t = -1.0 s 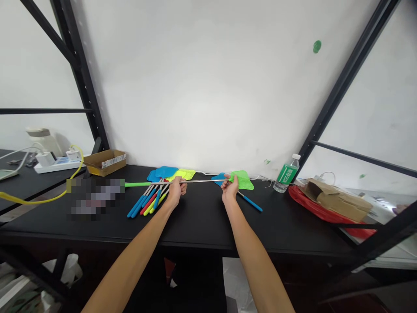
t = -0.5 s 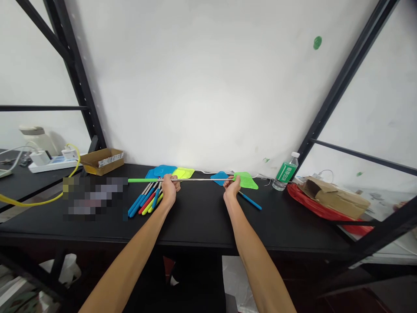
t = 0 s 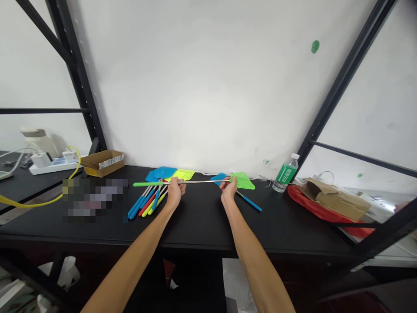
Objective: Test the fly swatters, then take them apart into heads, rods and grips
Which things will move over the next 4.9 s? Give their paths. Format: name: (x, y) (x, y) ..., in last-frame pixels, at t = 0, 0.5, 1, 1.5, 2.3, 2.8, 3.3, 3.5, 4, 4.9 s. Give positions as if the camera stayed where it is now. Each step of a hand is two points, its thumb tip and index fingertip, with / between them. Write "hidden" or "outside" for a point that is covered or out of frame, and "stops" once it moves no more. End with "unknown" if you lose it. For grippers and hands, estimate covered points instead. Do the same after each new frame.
green fly swatter: (197, 182) (202, 185) (210, 183) (214, 186) (217, 180) (222, 172) (220, 188) (222, 187) (232, 188) (232, 192)
blue fly swatter: (238, 193) (238, 193) (238, 193) (238, 193) (238, 193) (238, 193) (238, 193) (238, 193) (244, 200) (244, 197)
left hand: (178, 177)/(177, 186) (197, 181)/(192, 192) (172, 175)/(171, 184) (185, 182)/(181, 193) (205, 193)/(201, 201) (206, 199)/(201, 205) (205, 199)/(201, 206) (205, 199)/(200, 206) (205, 199)/(200, 206) (184, 190)/(188, 187)
right hand: (235, 177)/(228, 179) (231, 173)/(221, 179) (241, 179)/(234, 181) (244, 178)/(237, 182) (215, 173)/(211, 180) (220, 178)/(217, 175) (223, 189)/(221, 186) (224, 189)/(225, 184) (233, 190)/(235, 190) (212, 185)/(211, 182)

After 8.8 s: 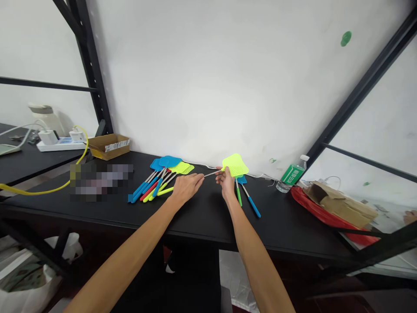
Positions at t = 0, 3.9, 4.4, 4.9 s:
yellow fly swatter: (207, 176) (208, 178) (212, 178) (218, 179)

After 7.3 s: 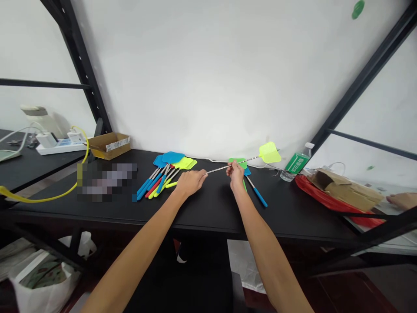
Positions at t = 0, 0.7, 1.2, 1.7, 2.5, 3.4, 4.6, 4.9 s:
yellow fly swatter: (223, 168) (222, 168) (226, 165) (227, 167) (224, 170) (223, 170) (222, 163) (216, 162)
left hand: (207, 176)/(205, 176) (204, 176)/(202, 176) (207, 176)/(206, 175) (203, 176)/(201, 176) (199, 174)/(199, 173) (199, 176)/(199, 174) (182, 162)/(187, 159) (202, 175)/(207, 170)
right hand: (235, 158)/(229, 165) (234, 159)/(227, 164) (220, 162)/(215, 169) (234, 159)/(227, 167) (228, 163)/(225, 173) (227, 164)/(224, 173) (241, 159)/(234, 163) (229, 162)/(225, 163)

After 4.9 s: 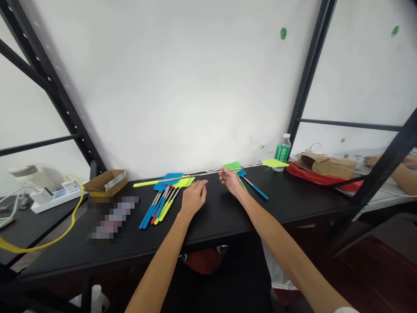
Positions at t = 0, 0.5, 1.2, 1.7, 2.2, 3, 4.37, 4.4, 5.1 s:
yellow fly swatter: (212, 172) (203, 181) (196, 183) (197, 182) (192, 185) (193, 185) (194, 185) (194, 185) (188, 183)
left hand: (203, 187)/(207, 181) (193, 179)/(196, 186) (187, 181)/(188, 185) (191, 181)/(188, 188) (191, 180)/(189, 188) (193, 181)/(188, 189) (196, 182)/(195, 191) (196, 182)/(195, 191) (184, 178)/(182, 189)
right hand: (224, 168)/(221, 171) (215, 177)/(210, 178) (219, 171)/(215, 178) (218, 171)/(214, 179) (218, 172)/(213, 180) (217, 172)/(213, 181) (217, 173)/(213, 180) (217, 173)/(213, 180) (226, 168)/(218, 175)

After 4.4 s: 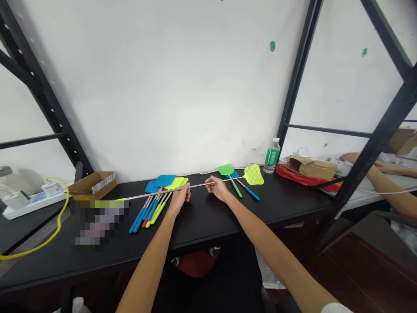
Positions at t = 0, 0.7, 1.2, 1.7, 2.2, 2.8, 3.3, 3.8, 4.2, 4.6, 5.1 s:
yellow fly swatter: (188, 187) (181, 185) (175, 186) (172, 189) (174, 191) (186, 185) (190, 186) (199, 182) (205, 181) (211, 181) (213, 182)
left hand: (190, 184)/(188, 193) (178, 180)/(175, 191) (170, 180)/(171, 192) (184, 181)/(185, 193) (190, 183)/(189, 193) (169, 181)/(174, 193) (188, 181)/(188, 195) (160, 182)/(167, 192) (187, 182)/(188, 194) (180, 183)/(180, 191) (196, 188)/(194, 198)
right hand: (211, 175)/(207, 182) (220, 170)/(212, 177) (235, 171)/(225, 174) (224, 171)/(214, 176) (224, 170)/(215, 174) (231, 171)/(223, 175) (221, 171)/(213, 176) (231, 171)/(223, 175) (220, 170)/(212, 178) (227, 170)/(219, 176) (220, 171)/(212, 179)

